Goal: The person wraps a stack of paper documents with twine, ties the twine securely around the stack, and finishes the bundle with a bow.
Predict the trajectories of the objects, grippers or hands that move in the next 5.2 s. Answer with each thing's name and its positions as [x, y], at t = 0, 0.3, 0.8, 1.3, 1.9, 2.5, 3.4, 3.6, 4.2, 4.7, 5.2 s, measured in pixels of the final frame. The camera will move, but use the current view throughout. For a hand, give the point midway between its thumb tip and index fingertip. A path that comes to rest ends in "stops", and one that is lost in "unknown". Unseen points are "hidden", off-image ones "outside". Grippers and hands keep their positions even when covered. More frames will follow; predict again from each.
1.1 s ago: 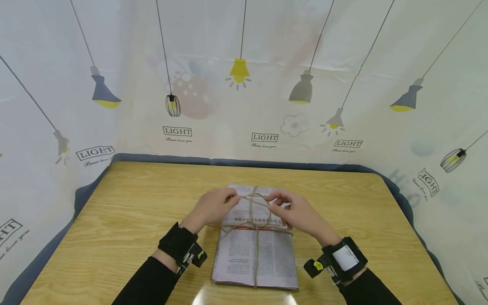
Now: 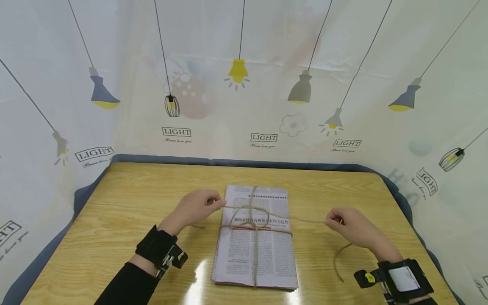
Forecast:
left hand: [223, 204] [208, 205] [190, 209] [207, 212] [230, 220] [220, 222] [217, 219] [213, 219] [215, 200] [230, 187] [258, 186]
right hand: [322, 220] [339, 230] [360, 232] [324, 217] [278, 220] [290, 223] [293, 223] [297, 223] [313, 223] [315, 223] [318, 221]

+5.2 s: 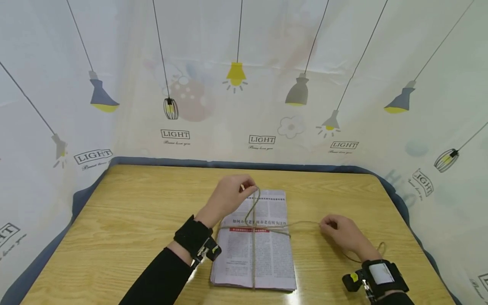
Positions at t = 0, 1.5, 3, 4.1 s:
left hand: [256, 188] [266, 196] [201, 191] [255, 244]
right hand: [316, 222] [265, 198] [278, 196] [270, 191]

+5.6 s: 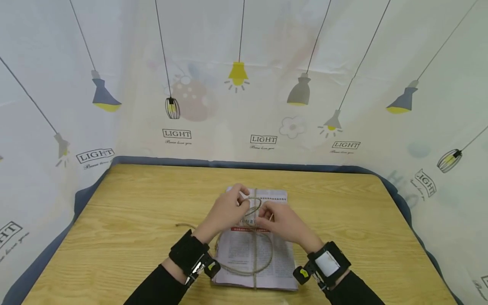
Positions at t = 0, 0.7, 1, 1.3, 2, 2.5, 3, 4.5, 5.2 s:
left hand: [250, 196] [237, 192] [235, 193] [237, 197] [239, 197] [245, 206] [244, 213] [250, 212] [245, 211]
right hand: [257, 216] [274, 233] [273, 219] [265, 214] [257, 212] [261, 212] [257, 212] [248, 215] [256, 219]

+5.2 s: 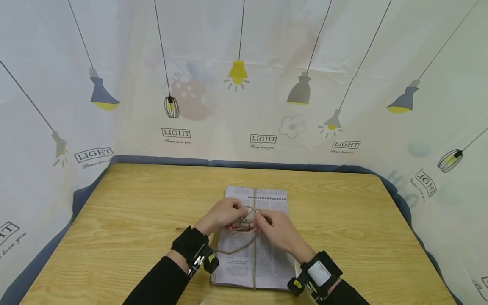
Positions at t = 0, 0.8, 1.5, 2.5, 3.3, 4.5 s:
left hand: [244, 211] [236, 208] [240, 212] [238, 213] [222, 211] [209, 213]
right hand: [256, 219] [278, 211] [273, 215] [279, 208] [275, 219] [274, 210]

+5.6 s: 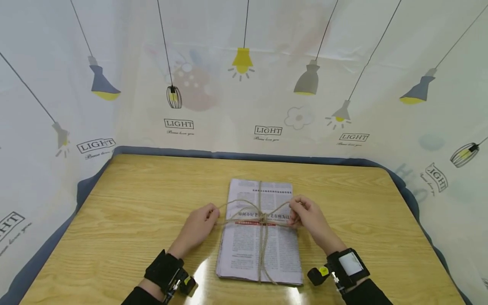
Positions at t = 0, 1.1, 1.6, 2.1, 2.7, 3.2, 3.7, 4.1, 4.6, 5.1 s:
left hand: [221, 210] [208, 206] [209, 210] [206, 206] [220, 201] [233, 220] [230, 219] [232, 214] [231, 215] [229, 220]
right hand: [288, 202] [283, 212] [278, 211] [279, 212] [275, 212] [276, 212] [275, 213] [276, 212] [278, 214] [280, 205]

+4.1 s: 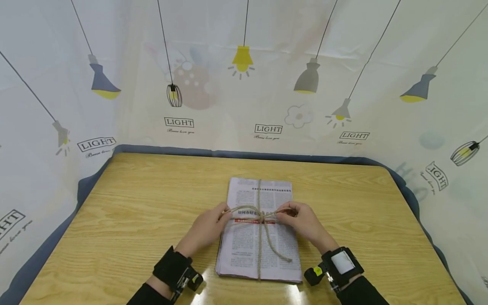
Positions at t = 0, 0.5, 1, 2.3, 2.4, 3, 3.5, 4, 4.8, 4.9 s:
left hand: [232, 213] [231, 214] [229, 219] [224, 212] [224, 211] [220, 210] [222, 211] [228, 219] [218, 220] [217, 220]
right hand: [276, 211] [278, 212] [280, 203] [280, 205] [280, 205] [278, 205] [277, 222] [278, 218] [283, 217] [283, 217]

